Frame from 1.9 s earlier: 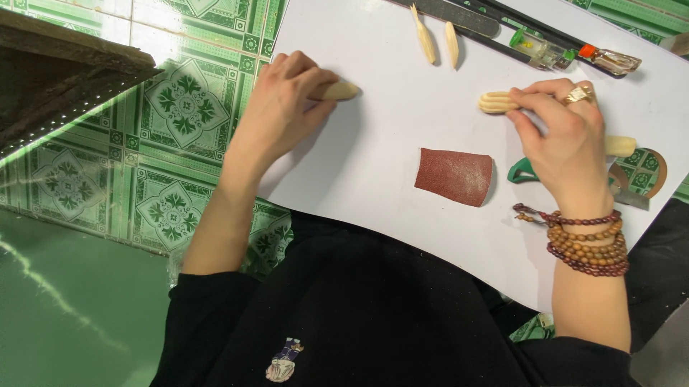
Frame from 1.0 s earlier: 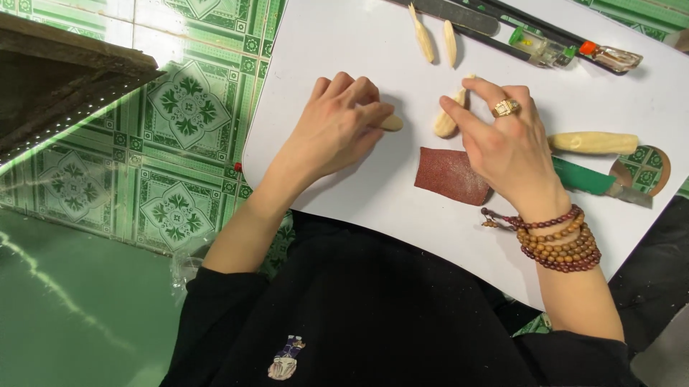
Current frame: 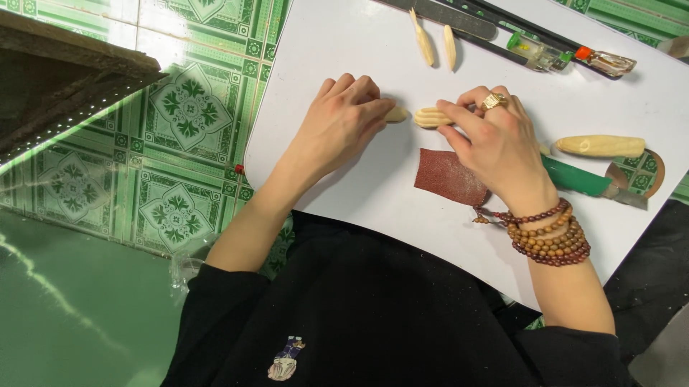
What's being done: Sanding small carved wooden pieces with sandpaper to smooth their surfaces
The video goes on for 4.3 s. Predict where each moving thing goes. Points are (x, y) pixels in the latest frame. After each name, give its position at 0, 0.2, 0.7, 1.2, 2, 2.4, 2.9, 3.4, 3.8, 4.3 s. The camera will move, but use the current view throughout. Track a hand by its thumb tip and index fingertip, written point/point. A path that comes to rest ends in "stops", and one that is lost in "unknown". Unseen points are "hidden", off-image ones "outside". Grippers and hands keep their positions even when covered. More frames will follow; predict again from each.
grooved carved wooden whale: (439, 117) (438, 117) (437, 117) (417, 113) (388, 107) (363, 102) (327, 93) (392, 117) (401, 116) (401, 112)
smooth tapered wooden piece: (392, 114) (395, 114) (395, 114) (396, 128) (390, 135) (429, 115) (497, 109) (424, 104) (437, 104) (477, 95)
left hand: (387, 121)/(389, 108) (386, 124)/(390, 112) (388, 123)/(392, 111) (403, 138)/(412, 72) (375, 116)/(384, 99) (359, 117)/(373, 91) (323, 100)/(323, 78) (400, 125)/(398, 69) (393, 128)/(394, 96) (392, 123)/(399, 101)
right hand: (445, 126)/(442, 106) (445, 126)/(441, 108) (443, 125)/(439, 107) (422, 123)/(421, 99) (406, 140)/(398, 129) (431, 130)/(440, 120) (497, 117)/(502, 100) (476, 106)/(478, 82) (460, 116)/(449, 96) (463, 116)/(464, 103)

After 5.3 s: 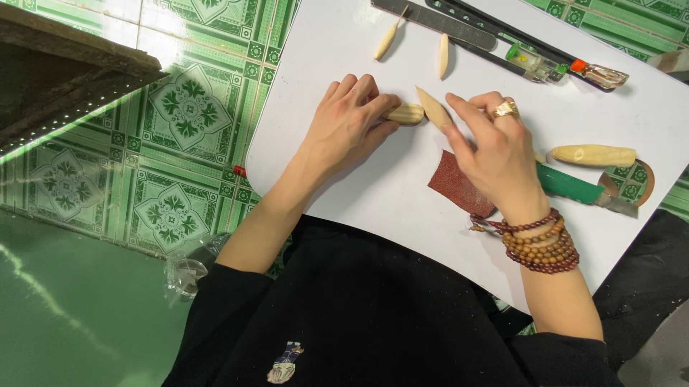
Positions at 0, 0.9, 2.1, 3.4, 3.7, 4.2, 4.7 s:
grooved carved wooden whale: (402, 113) (387, 108) (389, 108) (387, 102) (384, 102) (359, 90) (381, 111)
smooth tapered wooden piece: (435, 111) (435, 136) (475, 117) (421, 153) (409, 176) (447, 134) (400, 122)
left hand: (394, 125)/(395, 104) (387, 120)/(385, 111) (387, 116)/(388, 99) (386, 119)/(393, 114) (378, 118)/(397, 96) (353, 100)/(352, 92) (377, 125)/(375, 130)
right hand: (454, 127)/(448, 103) (456, 135)/(447, 105) (468, 121)/(480, 99) (467, 128)/(447, 113) (408, 163)/(408, 151) (436, 132)/(453, 129) (433, 147)/(411, 140)

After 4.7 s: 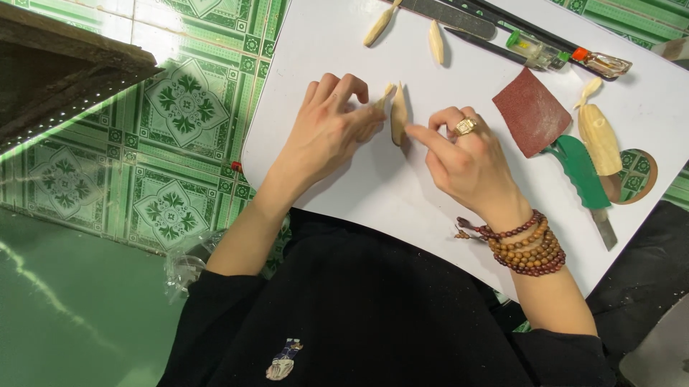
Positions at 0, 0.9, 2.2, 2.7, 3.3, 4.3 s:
grooved carved wooden whale: (379, 104) (381, 113) (388, 122) (373, 119) (394, 112) (389, 126)
smooth tapered wooden piece: (398, 115) (426, 129) (446, 131) (460, 114) (464, 114) (478, 80)
left hand: (375, 119)/(373, 124) (379, 136)/(359, 135) (397, 153)/(390, 149) (377, 100)/(353, 106) (410, 129)/(394, 123) (413, 153)/(403, 142)
right hand: (433, 140)/(410, 133) (416, 158)/(405, 141) (454, 159)/(434, 153) (485, 132)/(480, 117) (474, 126)/(463, 92) (479, 122)/(467, 87)

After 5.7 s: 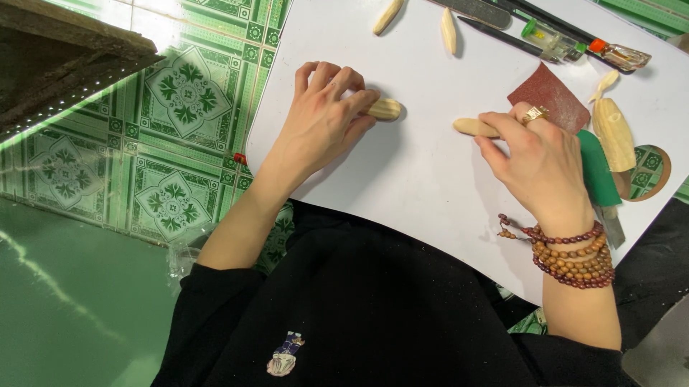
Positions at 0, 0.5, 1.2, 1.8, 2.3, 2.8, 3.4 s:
grooved carved wooden whale: (381, 109) (398, 121) (425, 138) (406, 138) (403, 140) (413, 140) (427, 140)
smooth tapered wooden piece: (479, 128) (470, 137) (448, 135) (428, 136) (415, 133) (409, 128) (391, 155)
left hand: (372, 115)/(372, 99) (390, 127)/(391, 109) (421, 149)/(426, 120) (397, 147)/(406, 117) (399, 145)/(408, 114) (396, 138)/(400, 115) (383, 143)/(382, 123)
right hand: (483, 137)/(485, 120) (474, 145)/(474, 128) (449, 144)/(451, 131) (437, 140)/(432, 128) (421, 141)/(418, 126) (411, 135)/(414, 112) (437, 129)/(434, 116)

